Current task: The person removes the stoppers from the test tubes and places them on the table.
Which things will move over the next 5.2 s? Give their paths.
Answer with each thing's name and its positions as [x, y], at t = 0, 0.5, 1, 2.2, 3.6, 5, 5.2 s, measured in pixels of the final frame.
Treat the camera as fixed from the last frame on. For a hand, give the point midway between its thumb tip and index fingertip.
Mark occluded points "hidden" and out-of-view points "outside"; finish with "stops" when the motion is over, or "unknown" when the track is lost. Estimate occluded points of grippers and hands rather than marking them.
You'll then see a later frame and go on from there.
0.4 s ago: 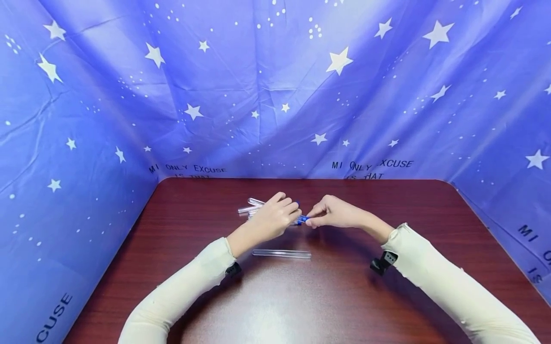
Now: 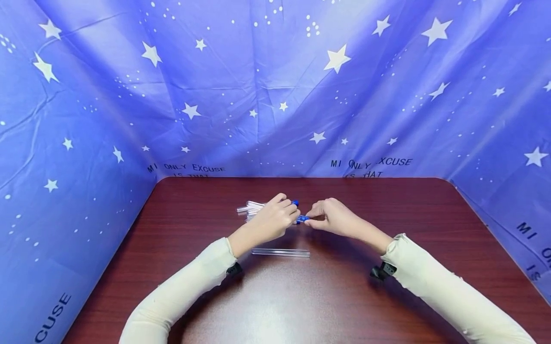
clear test tube: [275, 211] [272, 212] [272, 214] [274, 210] [277, 216] [277, 231] [278, 233]
blue stopper: [303, 219] [301, 217] [301, 216] [305, 216] [312, 214] [331, 211] [331, 212]
left hand: [303, 216] [296, 215] [301, 219] [304, 215] [305, 216] [305, 235] [305, 236]
right hand: [313, 223] [312, 219] [315, 216] [313, 221] [323, 212] [342, 212] [341, 212]

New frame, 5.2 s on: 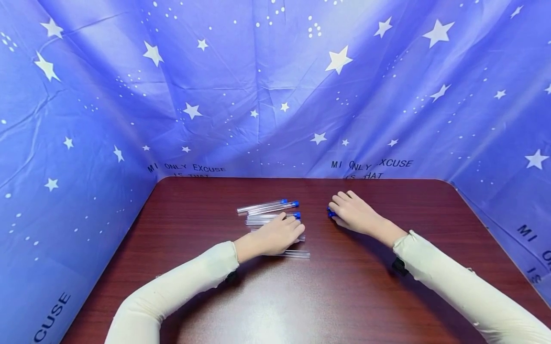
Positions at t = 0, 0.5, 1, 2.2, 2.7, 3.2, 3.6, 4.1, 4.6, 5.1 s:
left hand: [305, 237] [305, 238] [305, 239] [306, 239] [304, 228] [297, 219] stops
right hand: [341, 213] [340, 214] [340, 214] [340, 214] [330, 213] [312, 219] [308, 222] [308, 225] [308, 227] [309, 222]

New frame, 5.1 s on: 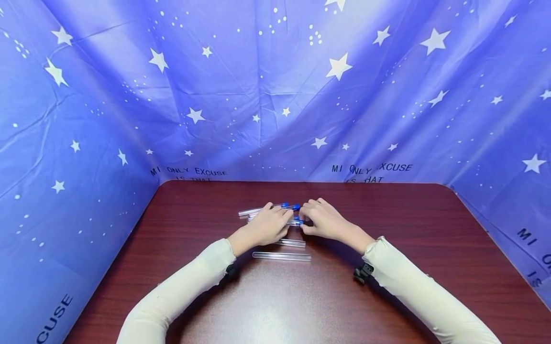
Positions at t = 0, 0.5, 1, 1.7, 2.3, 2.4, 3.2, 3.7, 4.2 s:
clear test tube: [274, 221] [274, 219] [276, 217] [277, 216] [277, 218] [276, 217] [276, 219] [278, 217] [278, 210]
left hand: [297, 224] [302, 222] [306, 222] [309, 224] [307, 221] stops

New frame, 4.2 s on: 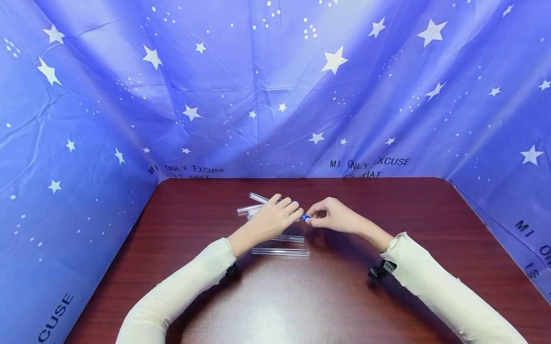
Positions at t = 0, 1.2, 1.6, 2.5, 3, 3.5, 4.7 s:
blue stopper: [306, 218] [304, 213] [304, 211] [304, 212] [305, 213] [306, 212] [308, 207]
right hand: [315, 223] [313, 215] [316, 211] [314, 214] [314, 213] [315, 214] [317, 209]

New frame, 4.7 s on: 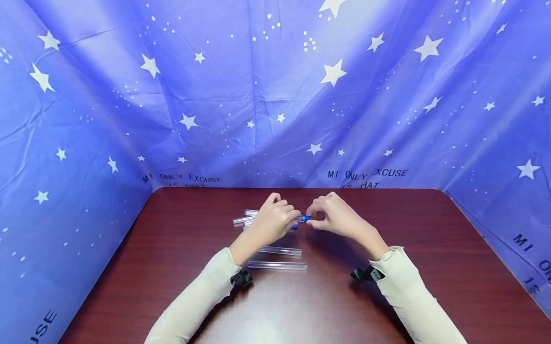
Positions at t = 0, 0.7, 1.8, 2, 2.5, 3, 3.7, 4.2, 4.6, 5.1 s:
clear test tube: [274, 216] [272, 216] [274, 217] [273, 217] [273, 225] [273, 230] [271, 241] [272, 247] stops
blue stopper: [306, 219] [303, 217] [306, 213] [306, 213] [312, 215] [319, 214] [327, 226] [328, 229] stops
left hand: [306, 219] [302, 217] [303, 216] [303, 216] [304, 224] [304, 231] [299, 245] [301, 251] stops
right hand: [315, 221] [312, 219] [315, 215] [316, 215] [322, 218] [329, 218] [336, 227] [338, 231] stops

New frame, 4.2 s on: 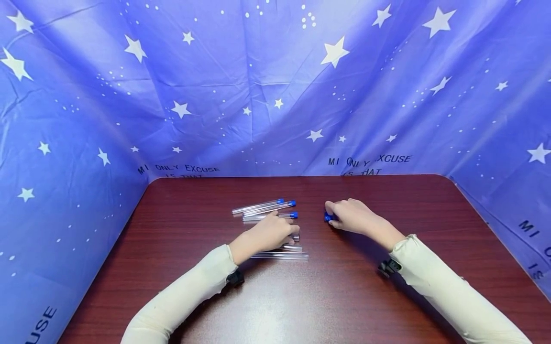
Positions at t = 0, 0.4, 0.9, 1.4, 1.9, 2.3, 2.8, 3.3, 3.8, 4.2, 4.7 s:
left hand: [302, 241] [302, 242] [304, 241] [305, 239] [305, 235] [302, 225] [292, 214] [287, 216] [285, 218] [283, 218] [292, 211]
right hand: [339, 220] [340, 222] [338, 221] [337, 220] [336, 220] [328, 220] [311, 217] [305, 218] [305, 220] [304, 219] [306, 215]

